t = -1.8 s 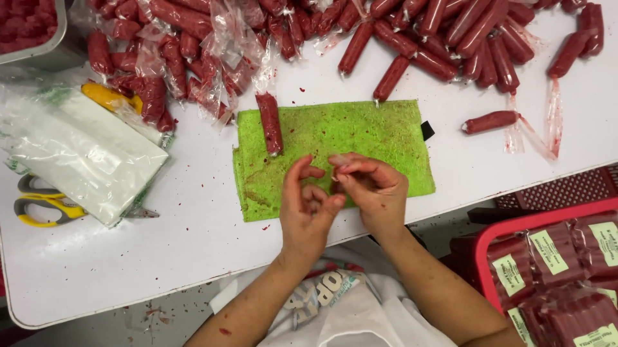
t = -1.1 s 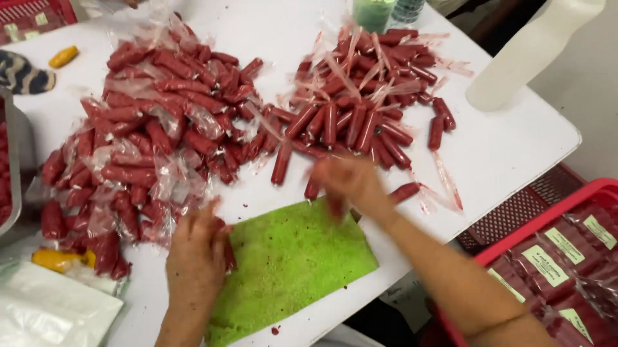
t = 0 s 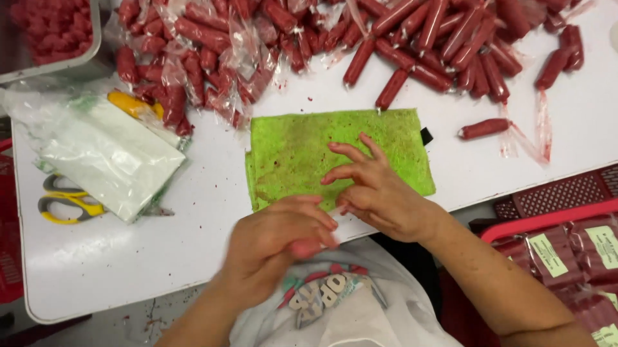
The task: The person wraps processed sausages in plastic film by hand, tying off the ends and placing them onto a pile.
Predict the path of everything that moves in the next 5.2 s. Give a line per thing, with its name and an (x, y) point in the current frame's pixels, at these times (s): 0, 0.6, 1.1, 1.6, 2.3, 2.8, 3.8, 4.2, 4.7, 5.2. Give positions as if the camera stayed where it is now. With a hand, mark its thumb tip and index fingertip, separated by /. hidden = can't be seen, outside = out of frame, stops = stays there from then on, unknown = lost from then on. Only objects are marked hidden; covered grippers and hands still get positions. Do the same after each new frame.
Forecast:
red sausage in plastic film: (305, 248) (328, 284) (330, 198) (322, 181) (413, 41) (378, 80) stops
red sausage in plastic film: hidden hidden hidden hidden hidden (271, 168) (314, 208) (310, 296) (318, 184) (318, 179)
left hand: (291, 232)/(310, 229) (328, 254)/(330, 252) (323, 192)/(318, 197) (341, 197)/(311, 184) (217, 56)/(235, 27) (273, 156)/(284, 152) (275, 254)/(306, 259) (313, 259)/(317, 262) (295, 192)/(303, 183) (330, 197)/(311, 180)
right hand: (348, 204)/(340, 212) (353, 270)/(356, 275) (335, 201)/(332, 206) (326, 187)/(325, 174) (407, 45)/(416, 13) (308, 165)/(297, 123) (305, 251)/(306, 245) (341, 274)/(342, 281) (321, 188)/(318, 195) (332, 191)/(313, 192)

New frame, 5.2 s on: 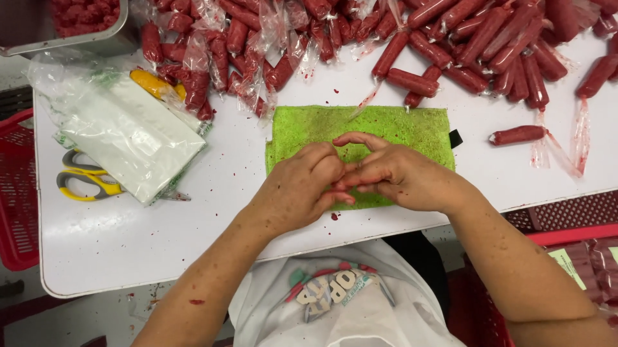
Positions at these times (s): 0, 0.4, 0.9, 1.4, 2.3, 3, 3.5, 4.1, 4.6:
red sausage in plastic film: (343, 177) (343, 181) (332, 179) (347, 192) (446, 80) stops
red sausage in plastic film: hidden hidden hidden hidden (318, 157) (337, 202) (328, 281) (330, 150) (353, 185)
left hand: (353, 197)/(335, 178) (331, 196)/(328, 161) (283, 104)/(298, 91) (340, 193)/(355, 194) (322, 69)/(333, 72) (315, 249)/(325, 262) (324, 256)/(313, 260) (333, 175)/(339, 168) (364, 198)/(348, 183)
right hand: (356, 191)/(336, 190) (338, 184)/(355, 160) (329, 181)/(321, 175) (343, 193)/(327, 175) (324, 114)/(314, 100) (322, 253)/(328, 249) (361, 259)/(361, 277) (356, 173)/(351, 178) (360, 197)/(347, 184)

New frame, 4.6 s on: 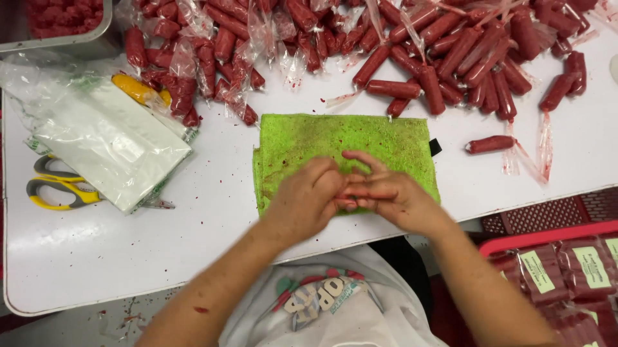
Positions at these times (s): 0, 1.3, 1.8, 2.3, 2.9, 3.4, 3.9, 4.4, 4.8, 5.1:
red sausage in plastic film: hidden (342, 140) (339, 204) (380, 200) (316, 178) (235, 210) (179, 229) (204, 152) (320, 204) (339, 231)
left hand: (357, 206)/(341, 190) (316, 165)/(331, 149) (359, 173)/(342, 124) (383, 211)/(383, 196) (333, 228)/(336, 192) (242, 226)/(229, 158) (166, 218)/(178, 215) (169, 135)/(188, 143) (235, 215)/(272, 201) (302, 239)/(315, 243)
right hand: (353, 205)/(341, 192) (379, 97)/(338, 92) (363, 136)/(350, 153) (442, 208)/(466, 149) (327, 215)/(320, 218) (219, 215)/(214, 207) outside (208, 145)/(212, 163) (310, 205)/(307, 206) (352, 236)/(339, 244)

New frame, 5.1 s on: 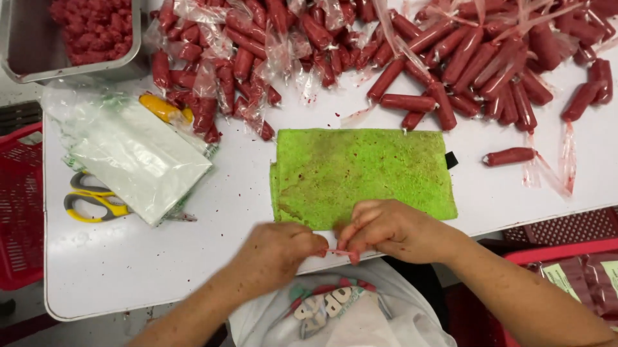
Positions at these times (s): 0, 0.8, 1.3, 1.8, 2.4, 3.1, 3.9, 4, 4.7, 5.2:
red sausage in plastic film: (350, 241) (349, 198) (361, 179) (433, 55) (416, 87) stops
red sausage in plastic film: hidden hidden hidden hidden (324, 155) (322, 156) (321, 239) (321, 234) (322, 182) (329, 198)
left hand: (314, 249)/(327, 253) (362, 216)/(347, 195) (370, 172)/(377, 166) (270, 52)/(283, 44) (323, 73)/(341, 71) (318, 109)/(319, 139) (280, 271)/(311, 278) (311, 283)/(320, 299) (326, 213)/(332, 216) (339, 215)/(317, 205)
right hand: (361, 249)/(349, 255) (361, 204)/(347, 204) (356, 175)/(363, 161) (437, 54)/(453, 3) (343, 130)/(325, 104) (328, 165)/(309, 171) (315, 279)/(320, 272) (315, 286)/(312, 276) (338, 205)/(336, 210) (327, 209)/(324, 197)

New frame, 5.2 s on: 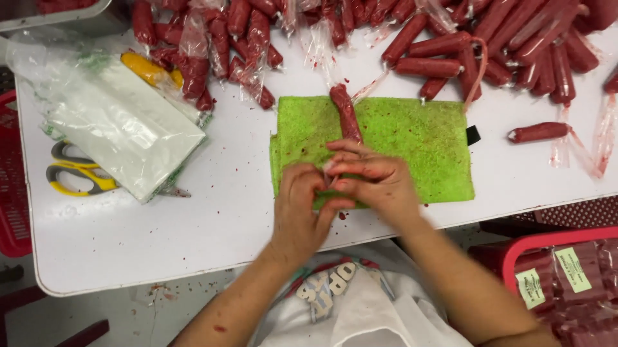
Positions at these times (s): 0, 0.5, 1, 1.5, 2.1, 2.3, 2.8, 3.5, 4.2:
red sausage in plastic film: (333, 177) (369, 186) (538, 32) hidden hidden hidden hidden hidden hidden
red sausage in plastic film: (346, 116) (346, 116) (362, 122) (359, 175) (327, 310) (315, 244) (321, 158) (348, 171) (476, 32)
left hand: (344, 196)/(319, 184) (327, 119)/(334, 126) (372, 94)/(359, 78) (265, 236)/(291, 217) (321, 273)/(325, 271) (332, 214)/(335, 209) (320, 180)/(324, 174) (361, 193)/(341, 161) (244, 14)/(251, 0)
right hand: (331, 188)/(328, 175) (344, 164)/(341, 161) (374, 65)/(359, 80) (341, 228)/(340, 225) (356, 298)/(346, 296) (339, 210)/(341, 212) (347, 174)/(338, 177) (353, 173)/(361, 160) (462, 30)/outside

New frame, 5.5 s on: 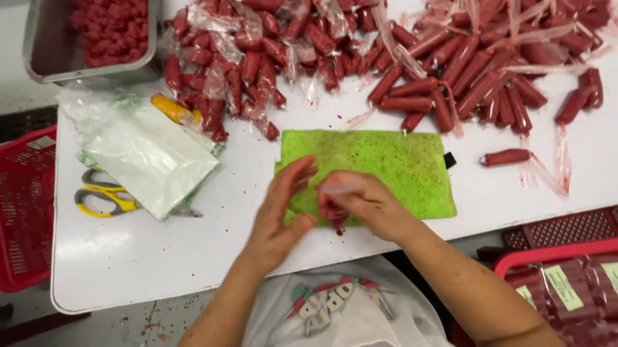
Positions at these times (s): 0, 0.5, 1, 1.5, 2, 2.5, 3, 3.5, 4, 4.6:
red sausage in plastic film: (334, 210) (316, 254) (340, 274) (330, 180) (347, 206) (355, 194) (422, 44) (431, 71) stops
red sausage in plastic film: hidden hidden hidden hidden hidden hidden (247, 65) (320, 161) (344, 181) (295, 197)
left hand: (314, 205)/(314, 168) (317, 240)/(324, 247) (331, 300)/(335, 307) (349, 210)/(357, 221) (361, 211)/(343, 197) (351, 184)/(362, 186) (260, 117)/(275, 114) (316, 58)/(326, 47) (353, 193)/(334, 197) (305, 202)/(304, 174)
right hand: (330, 197)/(323, 207) (356, 212)/(348, 221) (359, 297)/(352, 304) (352, 194)/(349, 195) (359, 212)/(345, 202) (350, 188)/(343, 174) (395, 76)/(408, 45) (330, 104)/(327, 108) (372, 191)/(351, 156) (310, 175)/(306, 186)

